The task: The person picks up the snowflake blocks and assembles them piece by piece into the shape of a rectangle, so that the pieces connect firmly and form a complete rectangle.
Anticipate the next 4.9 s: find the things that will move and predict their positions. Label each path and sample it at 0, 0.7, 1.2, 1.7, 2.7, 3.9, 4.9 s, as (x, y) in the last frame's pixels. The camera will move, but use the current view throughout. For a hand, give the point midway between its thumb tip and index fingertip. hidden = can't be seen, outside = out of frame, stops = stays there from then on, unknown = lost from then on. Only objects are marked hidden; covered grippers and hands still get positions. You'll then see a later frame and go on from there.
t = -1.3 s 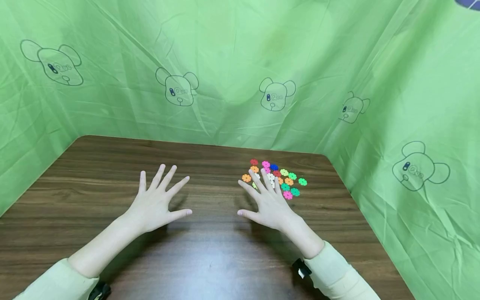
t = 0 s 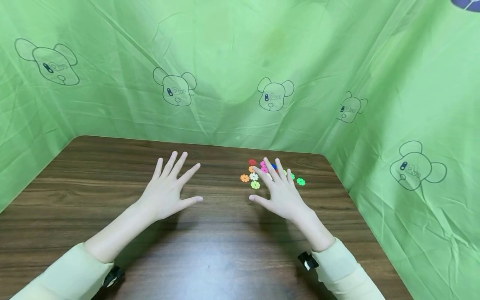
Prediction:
orange snowflake block: (245, 178) (245, 178) (245, 178) (245, 178) (239, 181) (224, 183) (209, 176)
pale blue snowflake block: hidden (270, 184) (270, 184) (270, 184) (270, 184) (269, 174) (235, 176)
left hand: (198, 182) (226, 169) (243, 174) (244, 178) (238, 184) (225, 184) (209, 175)
right hand: (250, 183) (269, 169) (270, 173) (269, 182) (269, 185) (268, 174) (233, 178)

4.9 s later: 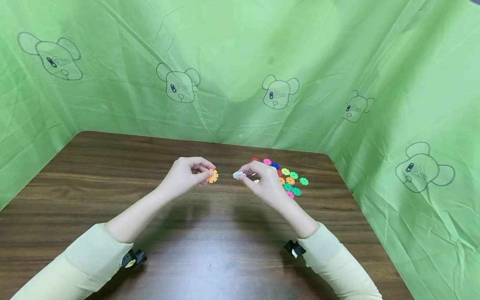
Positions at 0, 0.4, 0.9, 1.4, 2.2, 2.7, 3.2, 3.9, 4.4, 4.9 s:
orange snowflake block: (212, 176) (211, 180) (209, 185) (212, 192) (197, 178) (194, 178) (195, 177) (193, 176) (199, 175) (204, 177)
pale blue snowflake block: (239, 175) (225, 180) (220, 184) (221, 191) (208, 179) (204, 177) (206, 179) (207, 179) (212, 175) (217, 177)
yellow-green snowflake block: (257, 182) (257, 182) (257, 182) (257, 182) (257, 182) (257, 183) (259, 183) (259, 171) (248, 171) (231, 179)
left hand: (212, 174) (209, 178) (208, 182) (211, 189) (199, 180) (197, 178) (199, 177) (202, 179) (209, 177) (214, 179)
right hand: (236, 178) (224, 183) (219, 188) (219, 195) (252, 181) (255, 184) (257, 185) (257, 171) (245, 168) (228, 176)

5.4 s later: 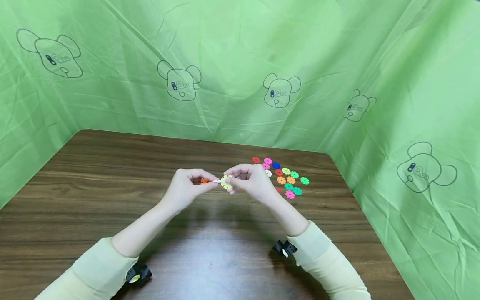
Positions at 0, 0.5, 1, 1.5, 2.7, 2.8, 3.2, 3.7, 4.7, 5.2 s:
orange snowflake block: (205, 181) (201, 178) (192, 177) (184, 179) (187, 179) (188, 178) (190, 177) (191, 177) (200, 179) (198, 180)
pale blue snowflake block: (216, 181) (212, 178) (203, 178) (195, 179) (199, 178) (200, 178) (202, 177) (204, 176) (212, 178) (210, 179)
yellow-green snowflake block: (227, 182) (223, 178) (214, 178) (206, 180) (209, 179) (210, 178) (212, 178) (214, 178) (222, 181) (221, 181)
red snowflake block: (279, 190) (279, 190) (279, 190) (279, 190) (276, 189) (274, 188) (270, 175) (249, 175) (234, 178) (231, 179)
left hand: (215, 184) (211, 181) (201, 181) (194, 182) (201, 181) (201, 180) (204, 179) (205, 180) (214, 182) (214, 183)
right hand: (223, 179) (228, 177) (249, 174) (267, 181) (273, 190) (272, 189) (266, 178) (246, 177) (230, 180) (228, 182)

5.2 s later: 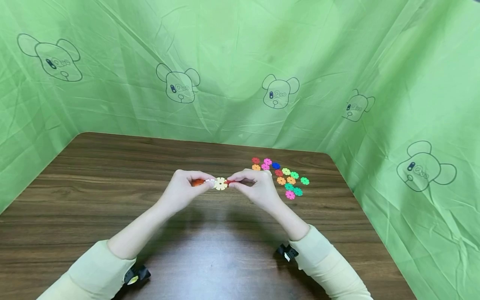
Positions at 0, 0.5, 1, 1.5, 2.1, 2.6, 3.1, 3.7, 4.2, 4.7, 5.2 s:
pale blue snowflake block: (210, 181) (212, 184) (208, 184) (204, 185) (203, 184) (204, 185) (202, 185) (200, 184) (199, 182) (202, 182) (204, 185)
yellow-green snowflake block: (221, 183) (222, 183) (218, 183) (214, 184) (213, 185) (214, 185) (212, 185) (209, 182) (209, 181) (211, 180) (213, 183)
red snowflake block: (230, 182) (230, 180) (229, 182) (225, 184) (224, 184) (225, 184) (223, 184) (221, 180) (219, 176) (222, 175) (223, 179)
white snowflake block: (255, 176) (255, 176) (255, 176) (255, 176) (255, 176) (256, 175) (258, 174) (257, 166) (249, 167) (240, 172) (234, 179)
right hand: (228, 184) (229, 182) (233, 181) (250, 174) (254, 173) (253, 176) (255, 175) (255, 166) (247, 166) (237, 170) (231, 177)

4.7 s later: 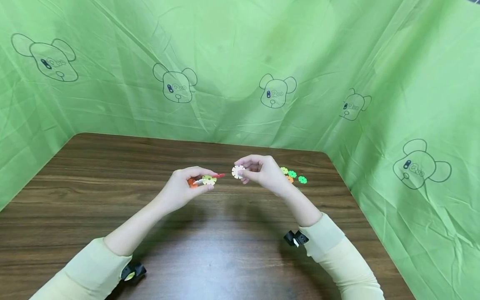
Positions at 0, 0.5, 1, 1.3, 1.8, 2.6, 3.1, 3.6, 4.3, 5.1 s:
orange snowflake block: (193, 182) (195, 186) hidden hidden hidden (188, 202) (181, 202) (178, 185) hidden hidden
yellow-green snowflake block: (209, 180) (211, 183) (207, 190) (206, 192) (207, 191) (201, 190) (194, 188) (188, 186) stops
red snowflake block: (220, 175) (221, 179) (216, 184) (216, 184) (217, 184) (209, 180) (204, 181) stops
white snowflake block: (238, 172) (231, 178) (226, 185) (225, 185) (224, 186) (218, 179) (211, 178) stops
pink snowflake block: (287, 194) (287, 194) (287, 194) (287, 194) (287, 194) (287, 194) (287, 194) (287, 194) (287, 194) (282, 181)
left hand: (214, 182) (215, 185) (216, 188) (215, 187) (216, 187) (210, 184) (202, 183) stops
right hand: (235, 170) (229, 177) (223, 183) (222, 183) (221, 184) (235, 176) (259, 179) (282, 188) (287, 195) (282, 182)

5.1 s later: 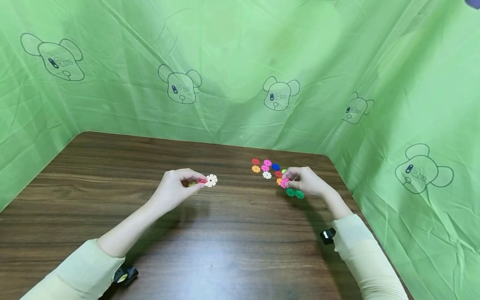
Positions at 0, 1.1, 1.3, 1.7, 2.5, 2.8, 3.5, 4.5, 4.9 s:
yellow-green snowflake block: (193, 183) (199, 182) (200, 181) (202, 180) (202, 182) (203, 184) (205, 187) (204, 195) (202, 195)
red snowflake block: (203, 181) (211, 180) (212, 179) (214, 178) (215, 182) (215, 182) (217, 185) (212, 188) (210, 187)
white snowflake block: (211, 180) (219, 180) (220, 179) (222, 179) (223, 182) (224, 184) (225, 186) (219, 181) (217, 181)
pink snowflake block: (285, 182) (249, 168) (242, 170) (234, 174) (233, 178) (233, 181) (233, 182) (226, 174) (224, 174)
left hand: (203, 184) (212, 183) (213, 182) (215, 182) (216, 185) (217, 186) (220, 188) (213, 187) (210, 187)
right hand: (284, 184) (246, 167) (240, 170) (231, 177) (230, 180) (229, 182) (229, 184) (263, 173) (278, 180)

